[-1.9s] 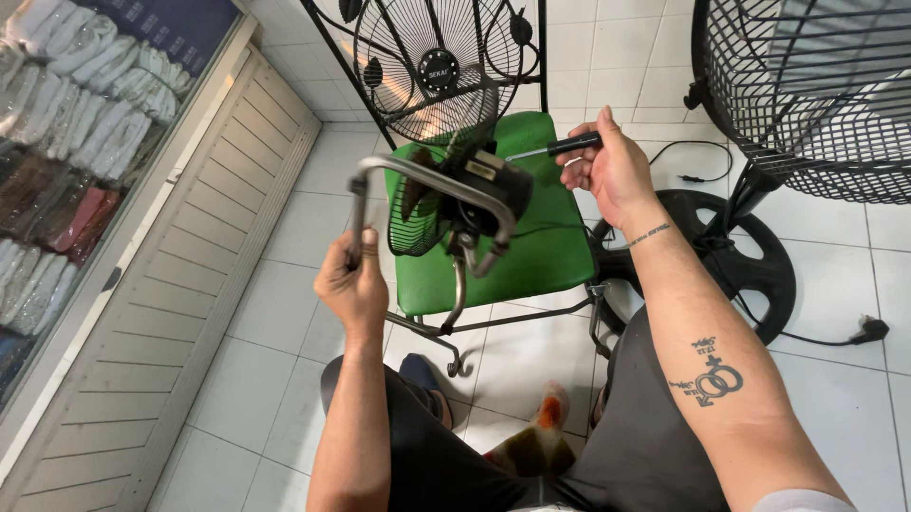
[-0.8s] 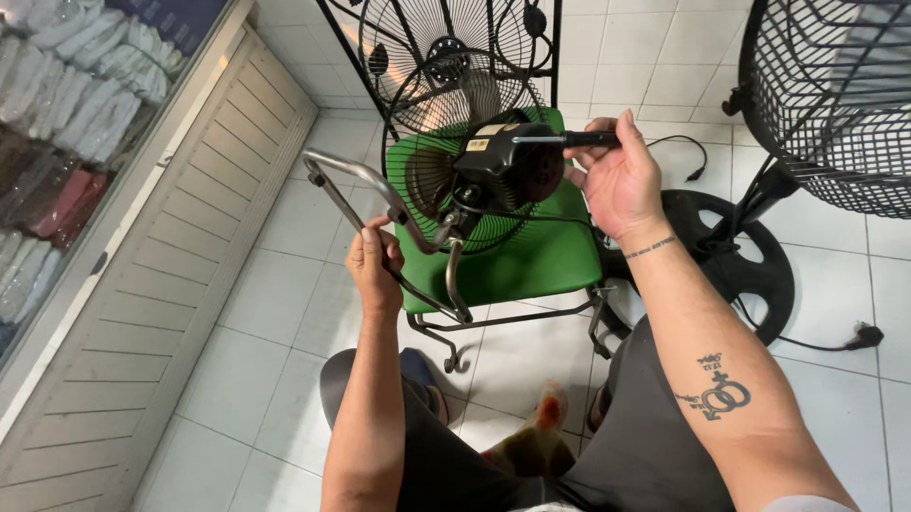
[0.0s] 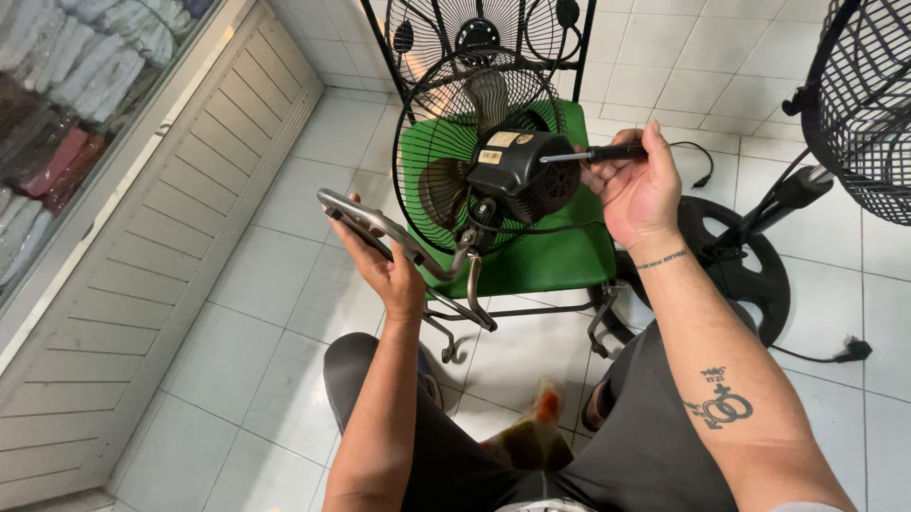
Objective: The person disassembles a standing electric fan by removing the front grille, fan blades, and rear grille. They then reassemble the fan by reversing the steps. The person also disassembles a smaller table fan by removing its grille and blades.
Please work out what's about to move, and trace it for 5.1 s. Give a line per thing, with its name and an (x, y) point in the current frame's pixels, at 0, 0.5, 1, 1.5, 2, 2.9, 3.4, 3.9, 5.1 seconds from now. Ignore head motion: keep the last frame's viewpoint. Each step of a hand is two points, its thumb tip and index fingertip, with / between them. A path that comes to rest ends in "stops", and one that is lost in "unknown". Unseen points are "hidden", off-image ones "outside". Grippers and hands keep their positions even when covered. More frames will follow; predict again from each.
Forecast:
small black table fan with metal stand: (501, 178) (504, 179) (504, 179) (503, 176) (503, 169) (511, 202) (507, 204) (509, 187) (467, 188)
black-handled screwdriver: (594, 154) (597, 157) (596, 157) (598, 158) (620, 136) (580, 125) (580, 90) (567, 90) (476, 162)
three-bladed metal fan propeller: (475, 154) (478, 153) (476, 152) (474, 152) (490, 123) (473, 170) (470, 169) (473, 159) (461, 171)
left hand: (396, 232)/(327, 207) (421, 250)/(368, 230) (466, 264)/(449, 230) (496, 231)/(470, 210) (488, 236)/(477, 198) (502, 286)/(502, 242) (487, 368)/(498, 351) (449, 178)/(449, 133) (460, 179)/(450, 154)
right hand: (660, 122)/(622, 147) (663, 123)/(625, 147) (664, 122)/(626, 148) (663, 121)/(629, 146) (685, 119)/(645, 134) (580, 134)/(577, 129) (540, 121)/(567, 95) (540, 108)/(556, 82) (488, 173)/(498, 159)

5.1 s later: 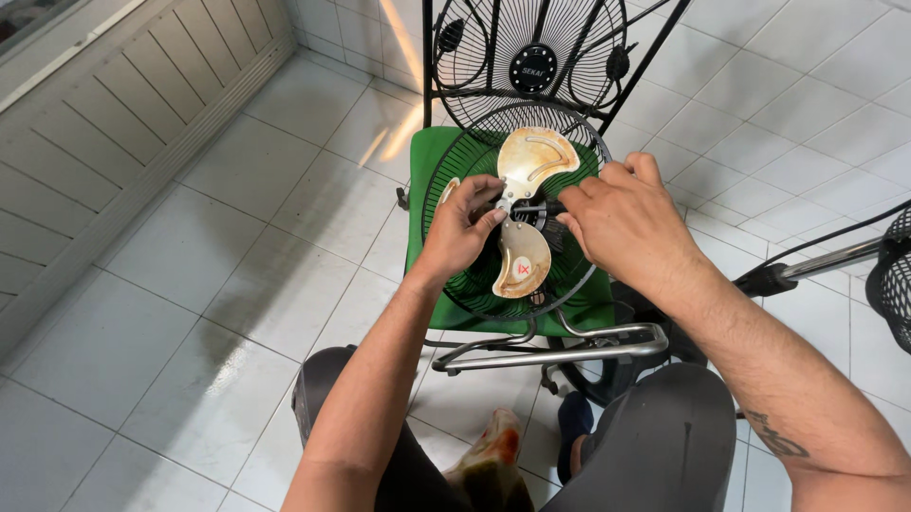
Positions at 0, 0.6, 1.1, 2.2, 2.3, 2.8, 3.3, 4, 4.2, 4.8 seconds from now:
right hand: (562, 223)/(577, 211) (559, 224)/(573, 212) (560, 222)/(577, 215) (559, 218)/(584, 219) (561, 220)/(585, 219) (559, 220)/(583, 218) (559, 218)/(580, 213) (547, 212)/(563, 204) (550, 215)/(557, 195) (573, 217)/(555, 200)

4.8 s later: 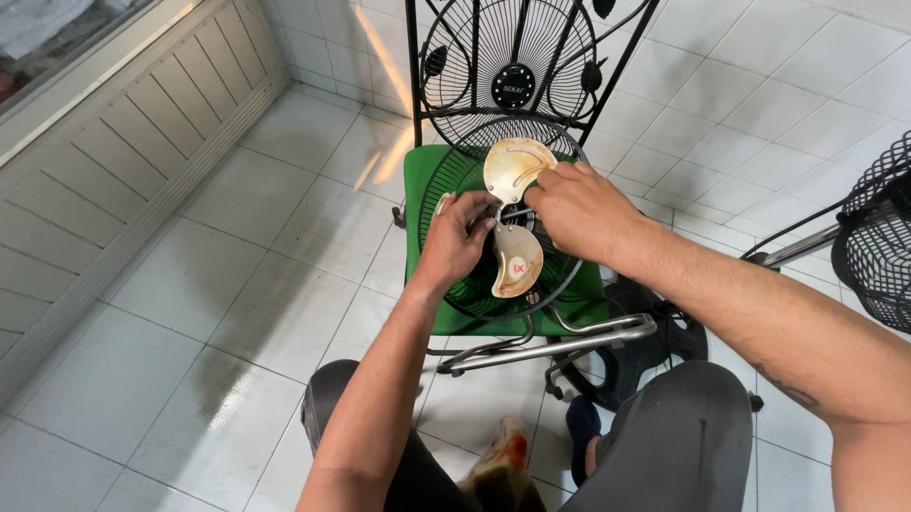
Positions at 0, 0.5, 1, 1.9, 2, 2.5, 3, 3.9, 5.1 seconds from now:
black-handled screwdriver: (527, 210) (530, 208) (534, 206) (545, 212) (543, 212) (541, 215) (543, 214) (556, 212) (557, 216)
left hand: (493, 221)/(495, 202) (518, 223)/(517, 207) (523, 225)/(524, 210) (504, 225)/(516, 212) (492, 224)/(508, 213) (487, 223)/(500, 214) (487, 226)/(501, 215) (514, 226)/(517, 215) (491, 225)/(505, 220)
right hand: (558, 220)/(540, 206) (553, 220)/(531, 201) (541, 225)/(545, 184) (566, 216)/(578, 199) (567, 220)/(574, 201) (575, 225)/(563, 204) (558, 222)/(554, 207) (552, 230)/(562, 194) (561, 223)/(566, 210)

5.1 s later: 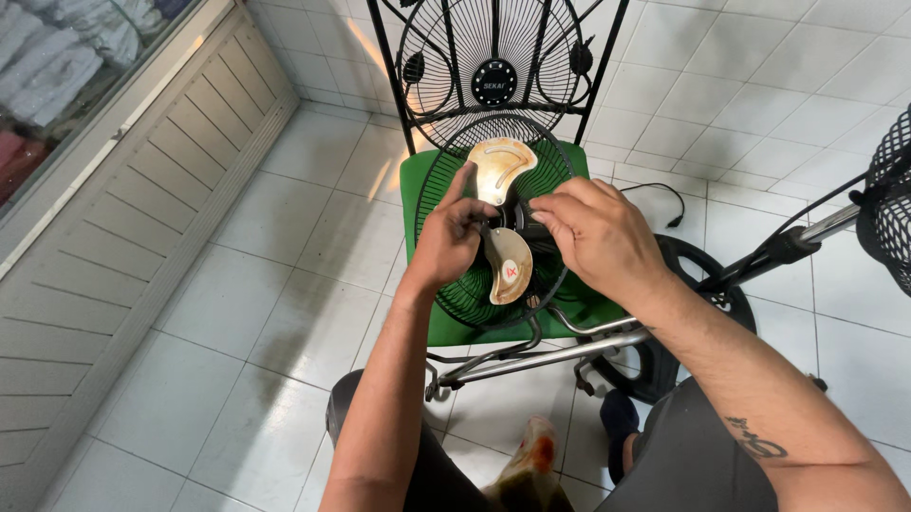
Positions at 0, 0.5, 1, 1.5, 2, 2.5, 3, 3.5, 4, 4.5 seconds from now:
small black table fan with metal stand: (521, 232) (511, 227) (501, 230) (502, 224) (502, 224) (502, 224) (502, 224) (510, 225) (513, 129) (532, 139)
black-handled screwdriver: (528, 212) (526, 220) (525, 228) (522, 233) (519, 238) (516, 244) (588, 192) (581, 187) (663, 148) (636, 179)
three-bladed metal fan propeller: (490, 213) (481, 217) (474, 212) (474, 212) (474, 212) (474, 212) (474, 212) (479, 215) (521, 172) (528, 179)
left hand: (477, 225)/(490, 217) (431, 210)/(440, 195) (398, 228)/(404, 221) (447, 281)/(450, 267) (455, 287)/(456, 272) (470, 287)/(472, 243) (421, 220)/(408, 223) (419, 228)/(412, 229) (395, 195)/(379, 173) (429, 221)/(400, 200)
right hand: (534, 218)/(537, 205) (527, 252)/(531, 232) (525, 246)/(527, 228) (515, 284)/(520, 254) (508, 277)/(509, 256) (533, 253)/(535, 230) (628, 145)/(616, 129) (563, 203)/(563, 189) (639, 143)/(634, 123) (609, 168)/(614, 165)

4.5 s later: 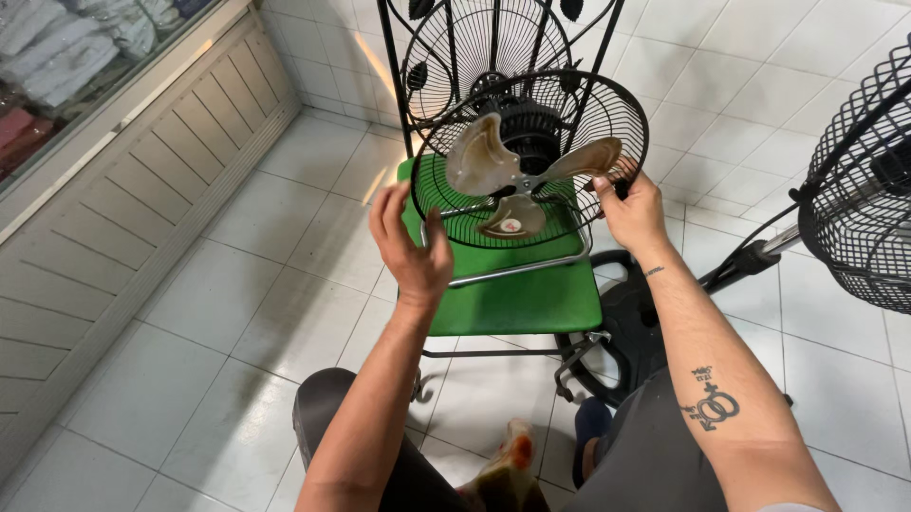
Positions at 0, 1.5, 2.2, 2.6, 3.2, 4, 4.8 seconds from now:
black-handled screwdriver: (621, 186) (549, 218) (546, 210) (547, 200) (544, 208) (582, 223) (561, 210)
three-bladed metal fan propeller: (522, 182) (513, 182) (513, 184) (514, 180) (515, 184) (501, 211) (310, 201)
left hand: (431, 211)/(406, 188) (512, 210)/(504, 198) (507, 209)/(500, 199) (510, 204)/(501, 192) (512, 203)/(503, 191) (499, 224)/(488, 212) (319, 206)/(312, 200)
right hand: (597, 176)/(601, 173) (525, 205)/(532, 184) (516, 203)/(528, 198) (517, 190)/(528, 195) (516, 193)/(528, 201) (550, 220)/(557, 223) (533, 208)/(544, 211)

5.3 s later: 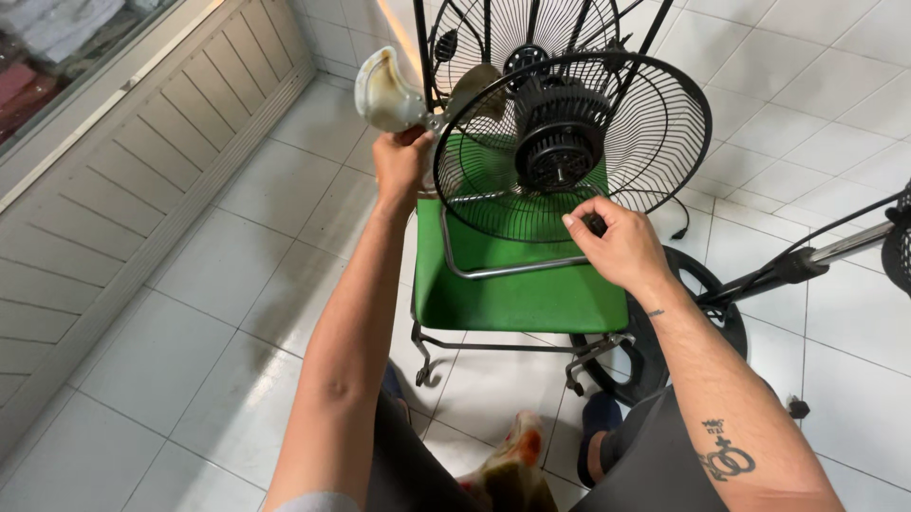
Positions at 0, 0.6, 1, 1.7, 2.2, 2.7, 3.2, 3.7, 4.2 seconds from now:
small black table fan with metal stand: (559, 142) (559, 142) (559, 142) (559, 142) (559, 142) (541, 142) (544, 144) (548, 145) (554, 142)
black-handled screwdriver: (594, 223) (589, 220) (590, 219) (630, 198) (628, 212) (648, 209) (654, 204) (655, 210) (646, 192)
three-bladed metal fan propeller: (433, 119) (482, 106) (492, 111) (511, 135) stops
left hand: (430, 133)/(430, 128) (485, 127)/(483, 122) (492, 143)/(484, 138) (391, 171)/(393, 161) (481, 212)/(440, 183) (461, 206)/(465, 196) (449, 195)/(450, 176) (457, 192)/(436, 163) (465, 188)/(468, 177)
right hand: (567, 221)/(577, 222) (566, 219)/(573, 220) (568, 219)/(574, 222) (614, 183)/(613, 203) (674, 219)/(667, 207) (687, 225)/(680, 203) (677, 235)/(674, 199) (667, 243)/(663, 197) (627, 195)/(639, 191)

